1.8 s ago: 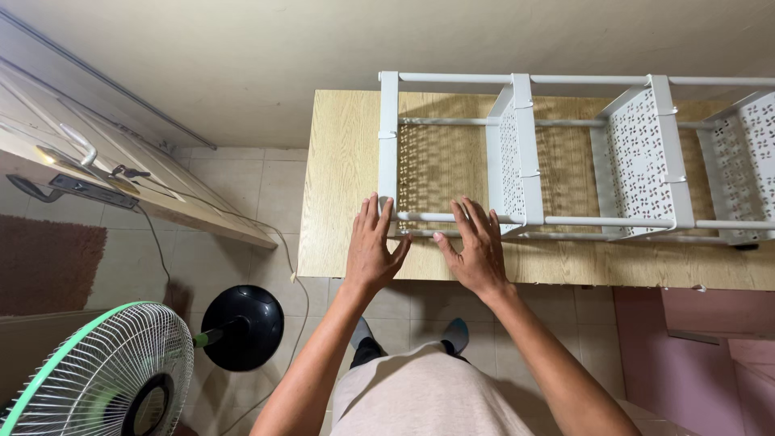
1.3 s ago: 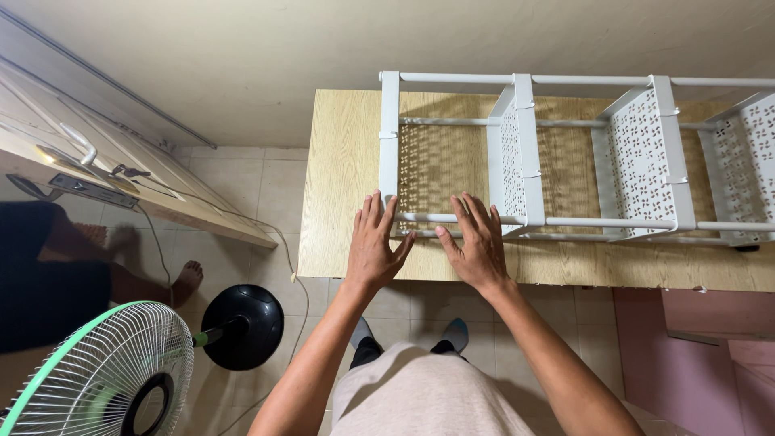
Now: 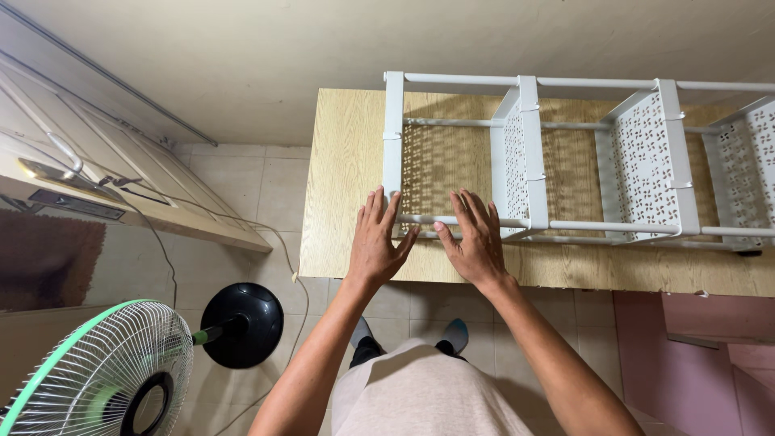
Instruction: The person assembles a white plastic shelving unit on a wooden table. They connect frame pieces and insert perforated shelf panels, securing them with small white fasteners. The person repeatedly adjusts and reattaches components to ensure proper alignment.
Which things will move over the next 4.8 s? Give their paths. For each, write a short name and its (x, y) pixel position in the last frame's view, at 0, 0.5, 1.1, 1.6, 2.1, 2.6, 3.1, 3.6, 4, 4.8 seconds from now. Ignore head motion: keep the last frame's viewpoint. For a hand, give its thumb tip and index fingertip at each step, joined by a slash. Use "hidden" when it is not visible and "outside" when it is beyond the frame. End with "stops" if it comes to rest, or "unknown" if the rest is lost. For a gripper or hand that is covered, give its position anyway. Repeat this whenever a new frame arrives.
left hand: (416, 230)/(395, 191) (414, 229)/(392, 192) (394, 218)/(377, 190) (381, 211)/(379, 214) (380, 211)/(379, 217) (381, 212)/(378, 221) (381, 211)/(378, 221) (380, 210)/(379, 222) (376, 208)/(375, 226) (334, 246)/(334, 246)
right hand: (438, 225)/(454, 192) (436, 224)/(452, 191) (421, 223)/(431, 199) (396, 222)/(408, 221) stops

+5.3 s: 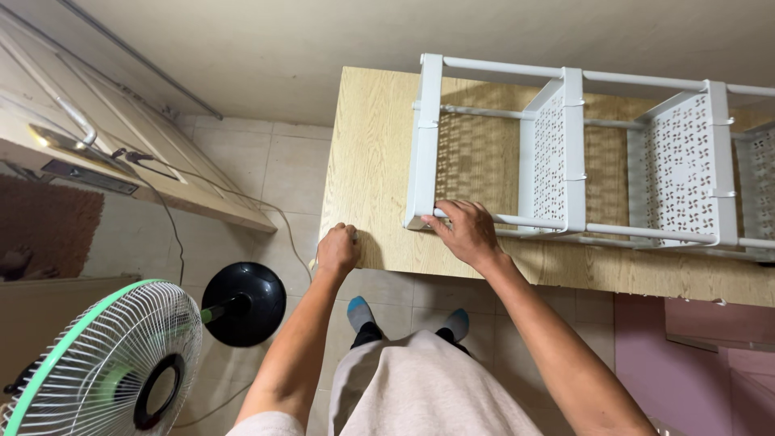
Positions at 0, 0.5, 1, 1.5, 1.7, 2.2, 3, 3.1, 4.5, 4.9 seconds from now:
left hand: (354, 241)/(353, 237) (385, 238)/(378, 223) (400, 230)/(402, 228) (398, 227)/(405, 221) (399, 226)/(405, 222) (400, 227)/(404, 225) (404, 236)/(402, 212) (402, 234)/(403, 213) (394, 229)/(398, 225) (398, 227)/(398, 226)
right hand: (424, 219)/(435, 210) (421, 220)/(434, 212) (422, 220)/(435, 213) (422, 223)/(434, 208) (422, 222)/(435, 208) (427, 241)/(435, 231) (411, 248)/(423, 226) (412, 247)/(420, 225) (417, 232)/(419, 226) (417, 233)/(420, 228)

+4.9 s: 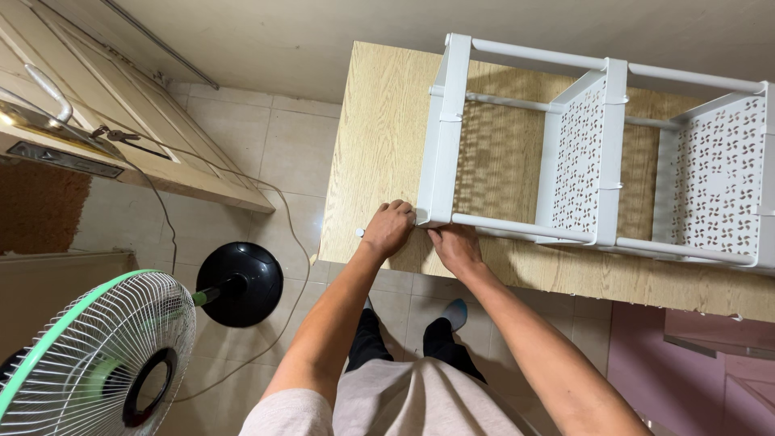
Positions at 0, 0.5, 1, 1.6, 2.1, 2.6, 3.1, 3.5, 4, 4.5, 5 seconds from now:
small white end cap: (413, 212) (413, 214) (412, 213) hidden hidden hidden hidden hidden hidden hidden (348, 232)
left hand: (408, 224)/(408, 223) (403, 227)/(409, 222) (406, 225)/(406, 227) (406, 225)/(409, 217) (402, 208)/(398, 211) (408, 209)/(408, 200) (420, 172)/(418, 142) (428, 147)/(433, 139) (410, 168)/(409, 156) (351, 231)/(348, 217) (348, 238)/(349, 228)

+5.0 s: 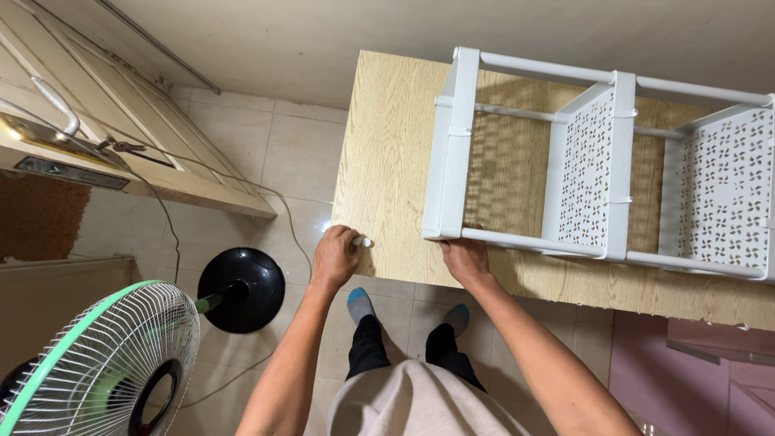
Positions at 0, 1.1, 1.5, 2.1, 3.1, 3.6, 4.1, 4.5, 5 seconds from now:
small white end cap: (357, 241) hidden hidden (364, 225) stops
left hand: (356, 246)/(357, 236) (362, 250)/(364, 229) (367, 244)/(367, 225) (432, 113)/(421, 96) (458, 44)/(460, 50) (459, 43)/(462, 53) stops
right hand: (440, 242)/(442, 236) (436, 252)/(452, 242) (485, 211)/(482, 204) (479, 77)/(494, 54) (471, 61)/(485, 37) (470, 65)/(485, 41) stops

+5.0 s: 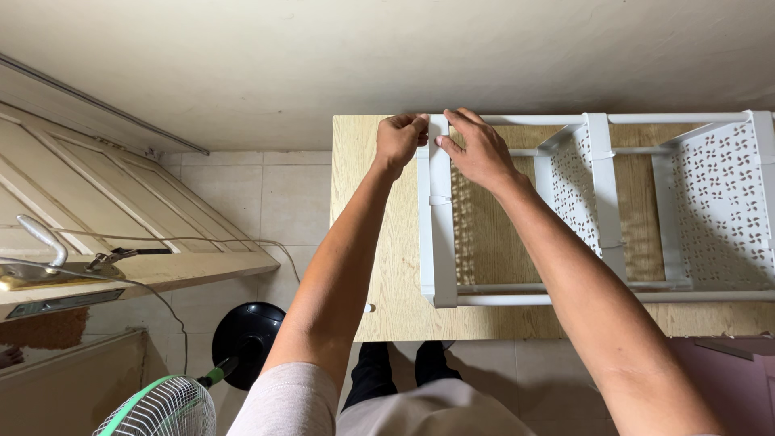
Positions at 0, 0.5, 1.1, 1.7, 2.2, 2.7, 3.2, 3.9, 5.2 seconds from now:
left hand: (426, 113)/(429, 124) (416, 117)/(417, 119) (372, 237)/(370, 225) (356, 298)/(356, 287) (356, 295)/(355, 283) (357, 297)/(353, 284) (356, 296)/(353, 284) (363, 294)/(350, 278) (408, 155)/(413, 144)
right hand: (439, 141)/(450, 111) (440, 141)/(451, 113) (437, 172)/(447, 146) (436, 196)/(450, 160) (429, 198)/(444, 161) (431, 197)/(445, 161) (431, 197)/(446, 161) (432, 198)/(445, 163) (425, 156)/(449, 118)

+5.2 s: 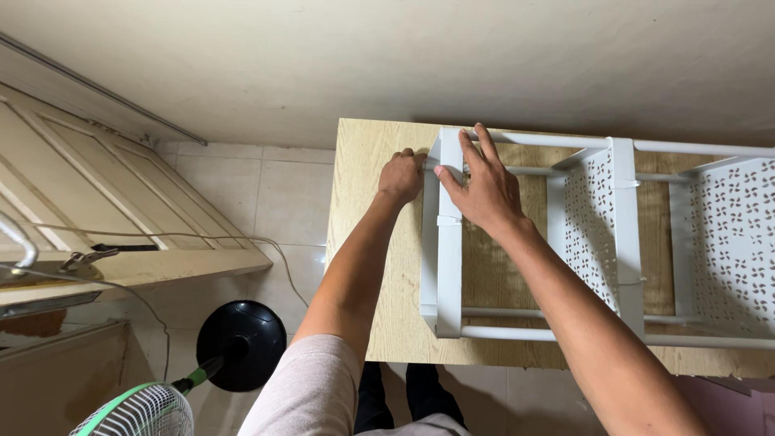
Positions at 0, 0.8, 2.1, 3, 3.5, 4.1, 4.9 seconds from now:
small white end cap: (424, 162) (425, 162) (424, 160) (423, 160) (416, 159) (406, 179) (354, 299)
left hand: (418, 169)/(423, 157) (419, 169)/(419, 165) (423, 169)/(422, 165) (422, 169)/(419, 162) (416, 166)/(414, 163) (413, 185)/(415, 173) (363, 284)/(363, 274)
right hand: (439, 174)/(465, 135) (439, 160)/(471, 125) (439, 168)/(461, 124) (439, 167)/(460, 123) (441, 166)/(462, 122) (442, 166)/(465, 119) (432, 260)/(455, 211)

